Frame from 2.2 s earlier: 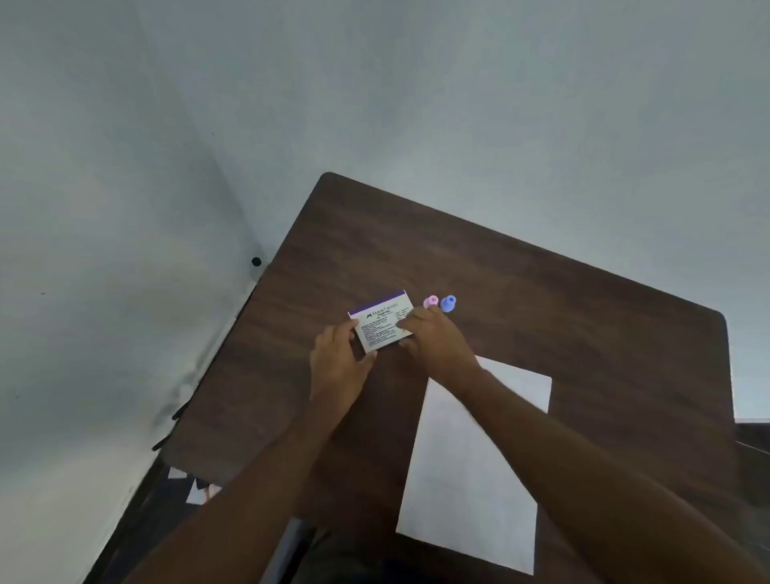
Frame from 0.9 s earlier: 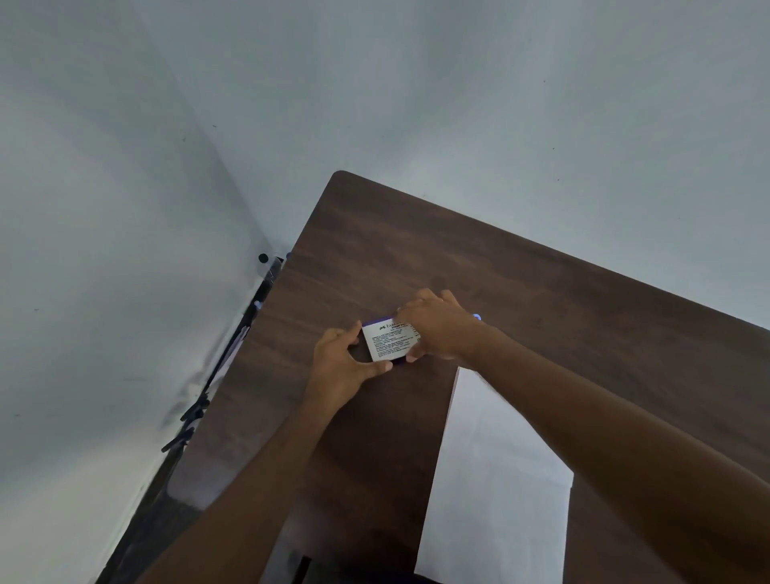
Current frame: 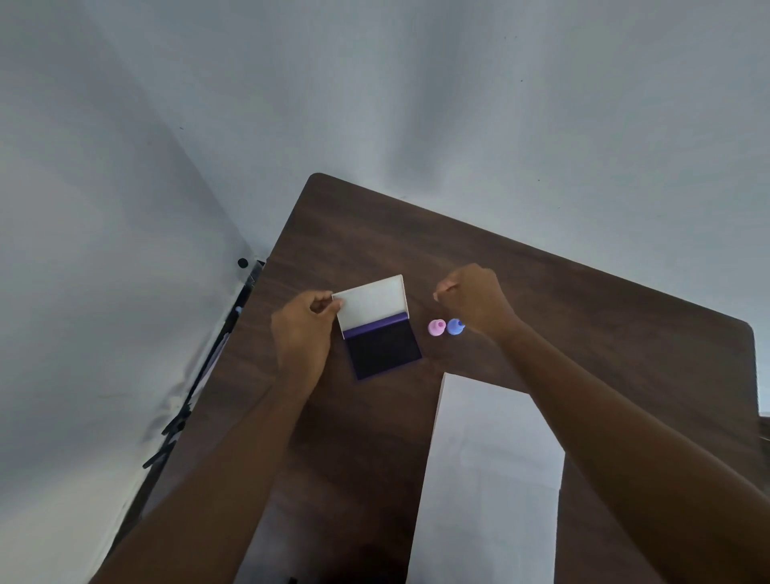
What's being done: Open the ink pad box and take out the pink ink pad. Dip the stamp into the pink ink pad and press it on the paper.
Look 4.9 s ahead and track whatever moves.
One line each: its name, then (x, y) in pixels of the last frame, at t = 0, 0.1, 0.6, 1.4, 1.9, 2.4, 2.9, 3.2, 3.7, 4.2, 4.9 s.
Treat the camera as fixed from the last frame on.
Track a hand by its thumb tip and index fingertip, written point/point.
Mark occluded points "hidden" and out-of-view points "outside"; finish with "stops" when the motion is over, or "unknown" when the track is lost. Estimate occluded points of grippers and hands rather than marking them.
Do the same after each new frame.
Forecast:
small pink stamp: (437, 328) (437, 328) (437, 326) (431, 321) (415, 341) (411, 343) (419, 342) (429, 340) (434, 334) (426, 339) (418, 350)
round pink stamp cap: hidden hidden hidden hidden (405, 340) (401, 342) (371, 333) (345, 352) (344, 356) (335, 355) (335, 355)
left hand: (340, 299)/(330, 294) (338, 295)/(328, 292) (339, 297)/(331, 301) (392, 326)/(387, 314) (406, 349)/(400, 325) (406, 351)/(397, 328) (376, 344)/(372, 320) (350, 360)/(347, 341) (346, 363)/(347, 343) (337, 366)/(330, 342) (420, 368)/(410, 331)
right hand: (445, 294)/(443, 305) (452, 306)/(446, 310) (435, 326)/(443, 324) (428, 316)/(433, 327) (416, 339)/(410, 340) (418, 344)/(404, 340) (428, 345)/(411, 342) (434, 344)/(415, 341) (433, 340)/(412, 332) (428, 343)/(407, 335) (415, 345)/(384, 347)

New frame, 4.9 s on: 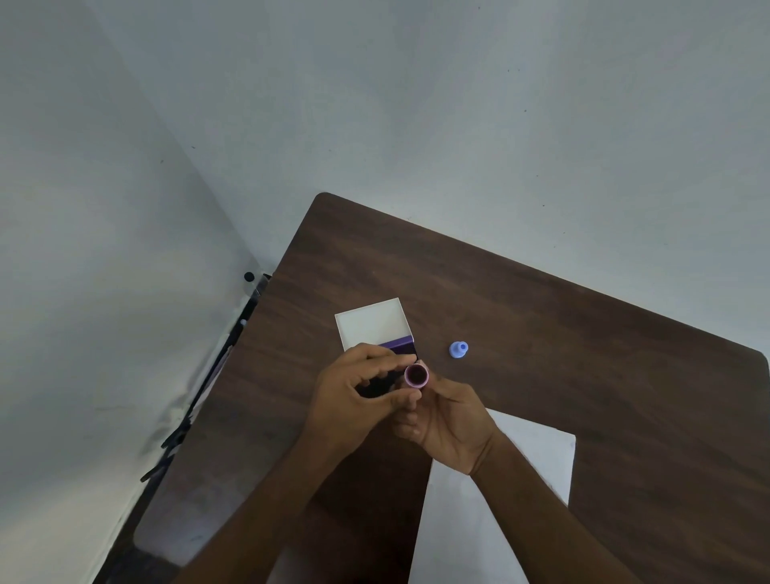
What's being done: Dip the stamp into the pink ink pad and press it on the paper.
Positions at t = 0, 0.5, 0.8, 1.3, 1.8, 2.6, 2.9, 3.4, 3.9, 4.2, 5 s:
small pink stamp: (416, 376) (406, 367) (410, 367) (400, 377) (389, 373) (434, 419) (468, 433) (467, 410) (459, 408) stops
left hand: (417, 394)/(408, 355) (412, 383)/(391, 358) (415, 385)/(395, 355) (386, 409)/(365, 346) (381, 408)/(362, 348) (388, 415)/(381, 364) (436, 473)/(434, 439) (445, 451)/(425, 427) (438, 439)/(419, 424) (434, 439)/(416, 421) (434, 444)/(414, 424)
right hand: (414, 370)/(383, 370) (415, 371)/(388, 360) (421, 369)/(399, 360) (393, 379)/(399, 373) (383, 374)/(387, 367) (432, 414)/(434, 423) (461, 429)/(468, 432) (461, 405)/(471, 413) (452, 404)/(464, 411) (449, 405)/(461, 412) (447, 408)/(459, 415)

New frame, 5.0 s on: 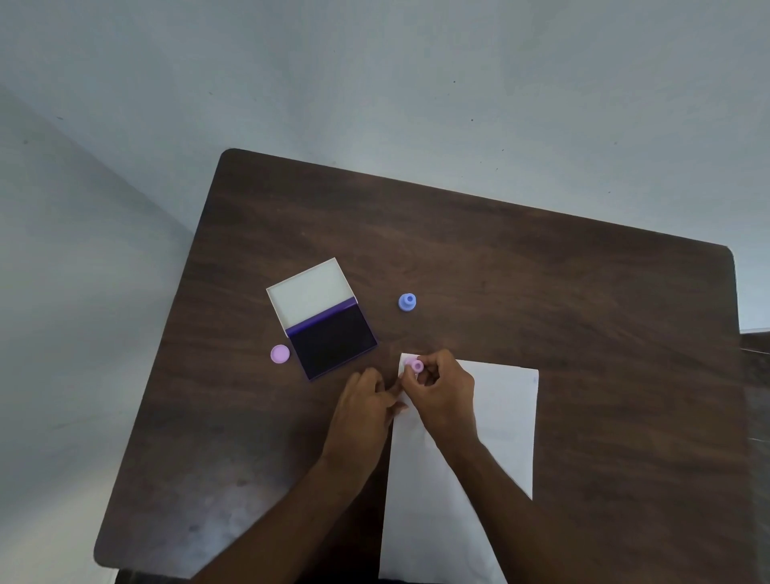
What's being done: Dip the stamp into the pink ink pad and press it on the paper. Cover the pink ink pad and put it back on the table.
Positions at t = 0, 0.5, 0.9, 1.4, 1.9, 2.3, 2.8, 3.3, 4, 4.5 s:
small pink stamp: (415, 365) (412, 367) (425, 387) (433, 374) (406, 366) (359, 361) (346, 356) (350, 354) (349, 363) (351, 367)
round pink stamp cap: (279, 354) (279, 354) (279, 354) (279, 354) (279, 354) (279, 354) (266, 359) (260, 366) (246, 366) (268, 375)
left hand: (400, 400)/(380, 384) (397, 402)/(377, 387) (401, 384)/(378, 386) (402, 396)/(381, 383) (302, 384)/(295, 373) (288, 368)/(262, 343) (271, 359)/(262, 351) (269, 367)/(261, 358) (257, 367)/(241, 357) (281, 375)/(262, 370)
right hand: (406, 363)/(420, 368) (400, 365)/(414, 372) (411, 385)/(426, 393) (425, 369)/(434, 372) (406, 369)/(405, 361) (361, 364)/(355, 357) (348, 358)/(343, 352) (354, 356)/(348, 352) (352, 365)/(348, 364) (354, 369)/(349, 370)

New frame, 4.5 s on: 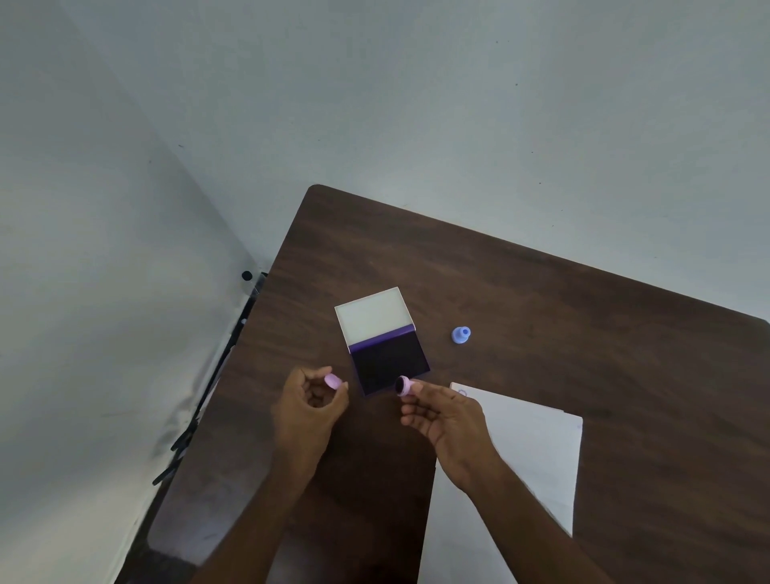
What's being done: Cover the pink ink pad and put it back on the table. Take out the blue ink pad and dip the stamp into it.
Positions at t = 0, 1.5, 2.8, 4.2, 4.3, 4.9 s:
small pink stamp: (405, 385) (405, 384) (441, 324) stops
round pink stamp cap: (333, 382) (393, 385) hidden hidden hidden hidden
small blue stamp: (461, 335) (461, 335) (461, 335) (419, 363) (417, 362) (406, 368)
round blue stamp cap: hidden hidden hidden (409, 362) (407, 361) (368, 365)
left hand: (344, 384)/(329, 376) (395, 397)/(386, 373) (394, 388)/(387, 361) (412, 370)/(406, 348) (409, 370)/(403, 347) (371, 380)/(369, 352)
right hand: (413, 386)/(407, 387) (408, 386)/(405, 377) (443, 330)/(450, 317) (425, 361)/(417, 357) (420, 361)/(412, 357) (414, 369)/(400, 365)

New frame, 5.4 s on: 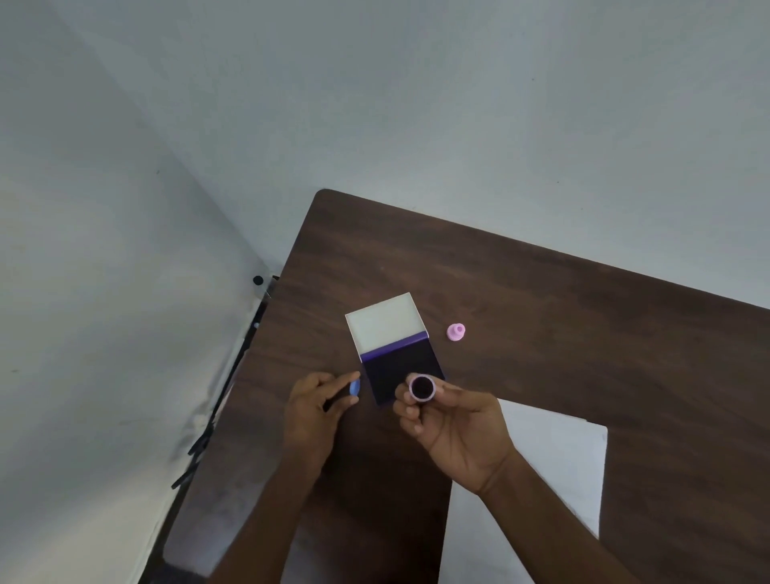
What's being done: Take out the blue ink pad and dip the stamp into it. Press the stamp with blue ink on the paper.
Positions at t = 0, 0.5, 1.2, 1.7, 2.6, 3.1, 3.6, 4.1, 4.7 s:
small blue stamp: (422, 388) (413, 392) (412, 392) (418, 388) (420, 374) (413, 375) (403, 374) (412, 380) (505, 412)
left hand: (353, 397)/(346, 376) (348, 392)/(343, 362) (423, 412)/(395, 372) (428, 405)/(411, 366) (411, 407)/(387, 358) (393, 407)/(357, 351) (393, 406)/(363, 351) (392, 410)/(362, 354) (464, 438)/(444, 406)
right hand: (424, 387)/(401, 378) (413, 392)/(392, 379) (422, 393)/(398, 375) (419, 384)/(396, 372) (427, 375)/(412, 374) (408, 382)/(416, 368) (396, 382)/(405, 368) (406, 387)/(416, 374) (490, 412)/(509, 420)

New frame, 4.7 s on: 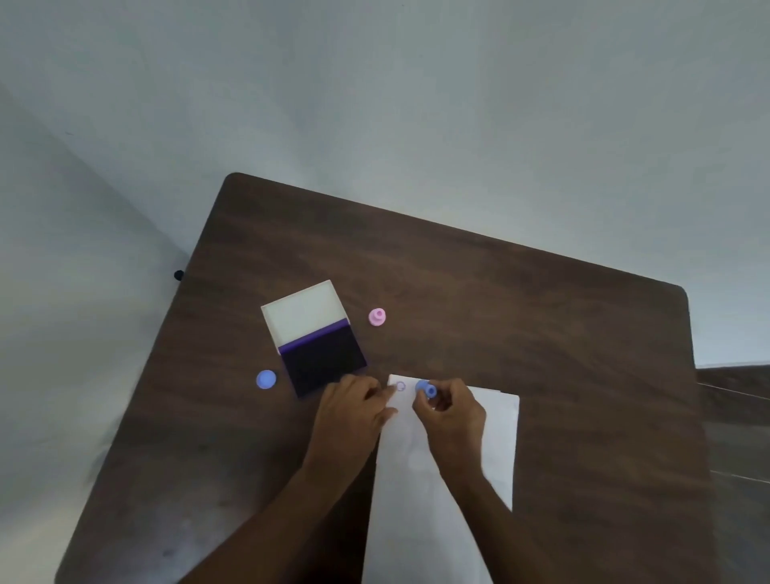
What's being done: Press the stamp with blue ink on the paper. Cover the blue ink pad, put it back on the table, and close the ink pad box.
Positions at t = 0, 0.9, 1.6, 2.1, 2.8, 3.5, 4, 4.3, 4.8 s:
small blue stamp: (426, 390) (420, 387) (418, 387) (420, 385) (433, 385) (445, 377) (466, 363) (427, 374) (331, 403)
left hand: (391, 419)/(372, 390) (392, 386)/(370, 371) (389, 385)/(367, 369) (392, 387)/(368, 373) (392, 390)/(369, 375) (391, 413)/(376, 389) (382, 395)/(373, 374) (263, 398)/(250, 384) (272, 387)/(251, 363)
right hand: (413, 391)/(430, 397) (404, 389)/(424, 388) (402, 387)/(422, 386) (403, 386)/(423, 385) (416, 381)/(434, 385) (444, 374)/(451, 383) (465, 366)/(472, 372) (435, 374)/(420, 373) (340, 402)/(332, 400)

